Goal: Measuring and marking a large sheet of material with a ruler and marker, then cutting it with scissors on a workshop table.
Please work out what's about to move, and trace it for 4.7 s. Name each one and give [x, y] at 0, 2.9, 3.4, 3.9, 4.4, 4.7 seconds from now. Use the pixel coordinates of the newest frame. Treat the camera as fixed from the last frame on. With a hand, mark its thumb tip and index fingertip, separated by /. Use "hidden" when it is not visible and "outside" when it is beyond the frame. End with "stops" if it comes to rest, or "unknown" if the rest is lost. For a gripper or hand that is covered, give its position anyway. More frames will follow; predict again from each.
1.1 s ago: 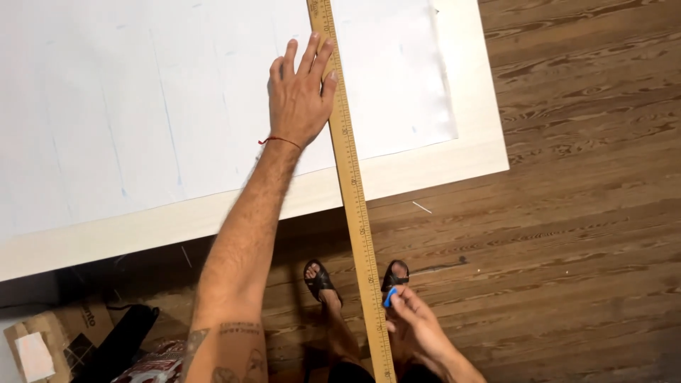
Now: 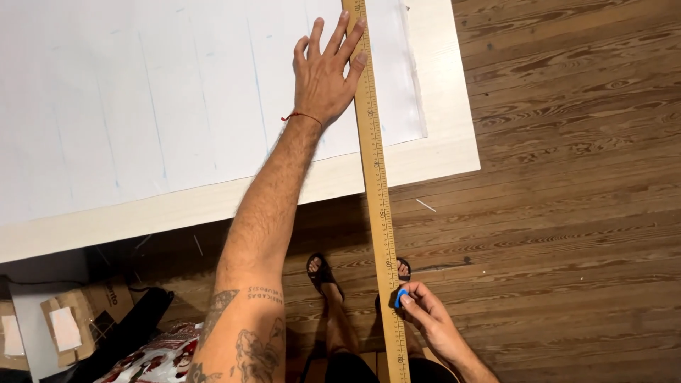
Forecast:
long wooden ruler: [380, 214] [392, 219] [388, 218] [366, 232] outside outside
blue tailor's chalk: [401, 298] hidden [470, 194] [405, 308] outside outside
left hand: [362, 53]/[361, 20] [373, 63]/[365, 29] [369, 63]/[362, 26] [299, 201]/[276, 171] outside outside/[191, 370]
right hand: [405, 297]/[401, 296] [397, 35]/[405, 44] [470, 202]/[473, 189] [409, 314]/[408, 311] outside outside

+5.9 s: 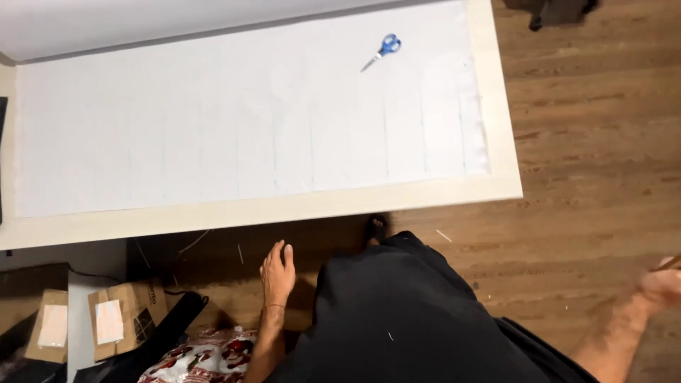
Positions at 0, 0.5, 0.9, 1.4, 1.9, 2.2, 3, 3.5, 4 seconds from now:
long wooden ruler: [670, 263] [410, 177] [291, 230] [222, 251] [223, 254] [217, 221] [161, 123] [135, 95] [133, 88]
blue tailor's chalk: [592, 257] [508, 170] [355, 193] [319, 212] [342, 218] [301, 197] [207, 115] [173, 116] [173, 108]
left hand: [289, 248]/[284, 240] [256, 230]/[265, 221] [115, 262]/[147, 248] [25, 285]/[64, 274] [30, 272]/[65, 264] [16, 258]/[62, 242] [33, 133]/[46, 139] [46, 125]/[35, 117] [63, 112]/[24, 103]
right hand: outside/[663, 263] [494, 172]/[499, 178] [354, 199]/[363, 190] [317, 217]/[325, 210] [337, 219]/[349, 215] [299, 196]/[300, 203] [206, 116]/[214, 115] [171, 117]/[176, 111] [172, 110]/[175, 104]

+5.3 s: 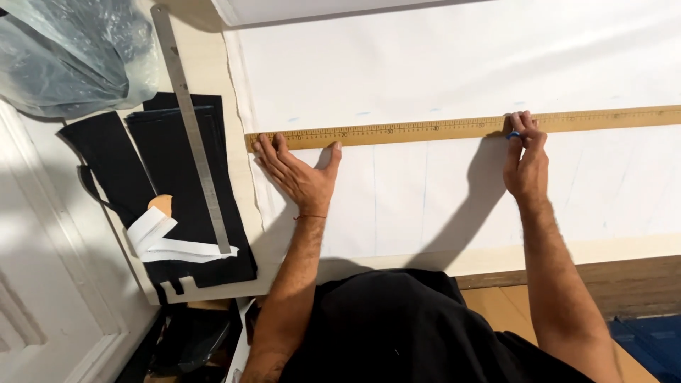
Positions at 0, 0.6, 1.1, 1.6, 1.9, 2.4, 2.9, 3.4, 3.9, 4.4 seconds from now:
long wooden ruler: [479, 128] [470, 117] [429, 119] [423, 123] [508, 116] [522, 115] [454, 116] [476, 111] [525, 125] [617, 117]
blue tailor's chalk: [515, 135] [517, 117] [310, 111] [267, 123] hidden hidden hidden hidden outside outside
left hand: [339, 141]/[277, 134] [337, 140]/[273, 131] [335, 135]/[267, 129] [339, 137]/[264, 133] [342, 138]/[267, 132] [340, 134]/[264, 129] [339, 132]/[263, 129] [331, 134]/[261, 132] [372, 153]/[315, 143] [456, 133]/[401, 130]
right hand: [514, 135]/[520, 135] [520, 118]/[523, 112] [318, 114]/[310, 105] [273, 124]/[264, 119] [287, 119]/[288, 115] [390, 111]/[373, 109] [480, 101]/[464, 100] [583, 90]/[567, 85] outside outside

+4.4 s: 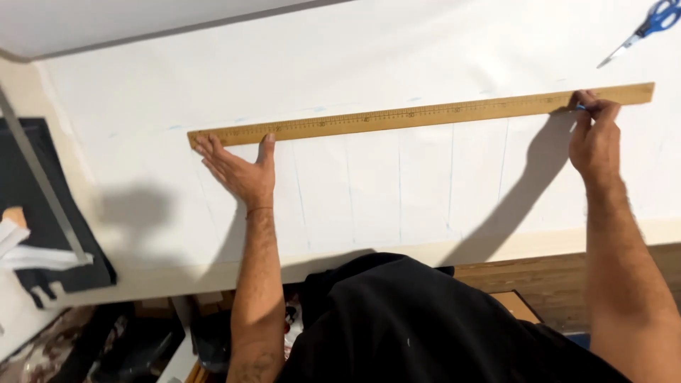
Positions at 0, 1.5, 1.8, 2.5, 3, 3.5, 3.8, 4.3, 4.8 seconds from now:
long wooden ruler: [413, 116] [389, 109] [381, 108] [397, 94] [380, 96] [369, 100] [365, 103] [359, 123] [291, 124]
blue tailor's chalk: [582, 106] hidden hidden [350, 98] [333, 100] [245, 114] [319, 86] [325, 140] [259, 145]
left hand: [269, 138]/[208, 138] [257, 128]/[191, 127] [254, 128]/[185, 126] [259, 126]/[191, 124] [258, 126]/[189, 124] [257, 126]/[188, 126] [254, 128]/[183, 126] [230, 147]/[161, 144] [176, 147]/[98, 142]

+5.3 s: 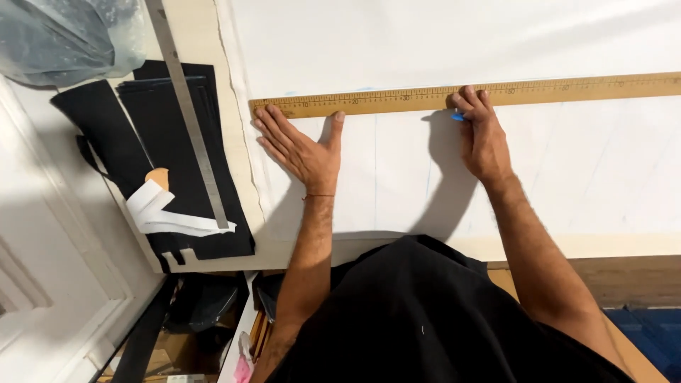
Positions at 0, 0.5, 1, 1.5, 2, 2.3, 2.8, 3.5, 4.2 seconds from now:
long wooden ruler: [511, 94] [508, 94] [509, 91] [519, 91] [510, 92] [502, 94] [503, 99] [512, 122] outside
blue tailor's chalk: [459, 117] [456, 120] [460, 114] [453, 88] [437, 86] [366, 90] [368, 181] [460, 135] [626, 159]
left hand: [342, 114]/[271, 107] [341, 112]/[269, 105] [340, 112]/[268, 105] [343, 113]/[267, 108] [348, 115]/[266, 109] [347, 114]/[267, 108] [347, 115]/[266, 109] [339, 155]/[283, 142] [508, 203]/[485, 161]
right hand: [458, 118]/[462, 116] [458, 120]/[461, 118] [461, 114]/[464, 111] [463, 91]/[461, 87] [444, 84]/[442, 83] [380, 97]/[372, 93] [377, 180]/[372, 176] [463, 141]/[468, 124] [624, 162]/[634, 157]

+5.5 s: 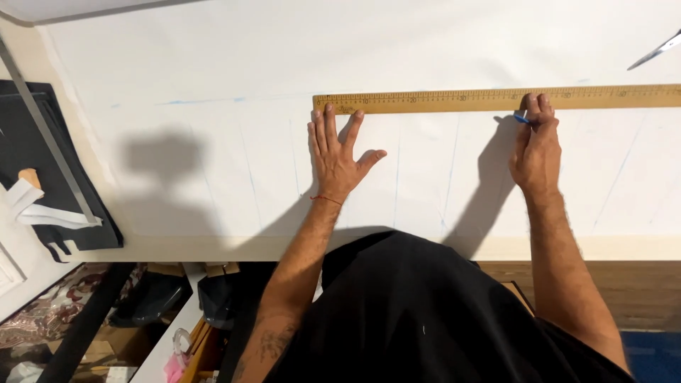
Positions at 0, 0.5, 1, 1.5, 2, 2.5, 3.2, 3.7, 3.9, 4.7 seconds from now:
long wooden ruler: [564, 98] [563, 93] [563, 93] [561, 90] [565, 81] [564, 78] [559, 73] [548, 73] [543, 73] [569, 82]
blue tailor's chalk: [521, 119] [519, 119] [522, 119] [520, 119] [525, 116] [528, 108] [481, 85] [434, 84] [417, 85] [504, 95]
left hand: [387, 152]/[359, 110] [385, 156]/[357, 116] [385, 150]/[358, 111] [385, 151]/[358, 110] [389, 122]/[349, 99] [391, 107]/[333, 97] [394, 107]/[335, 97] [393, 106]/[336, 96] [393, 106]/[336, 97] [397, 112]/[337, 98]
right hand: [530, 125]/[536, 98] [526, 125]/[529, 107] [527, 126]/[528, 115] [527, 125]/[528, 115] [528, 121]/[532, 116] [527, 111]/[531, 109] [489, 90]/[485, 83] [444, 82]/[436, 81] [431, 83]/[423, 84] [507, 103]/[511, 95]

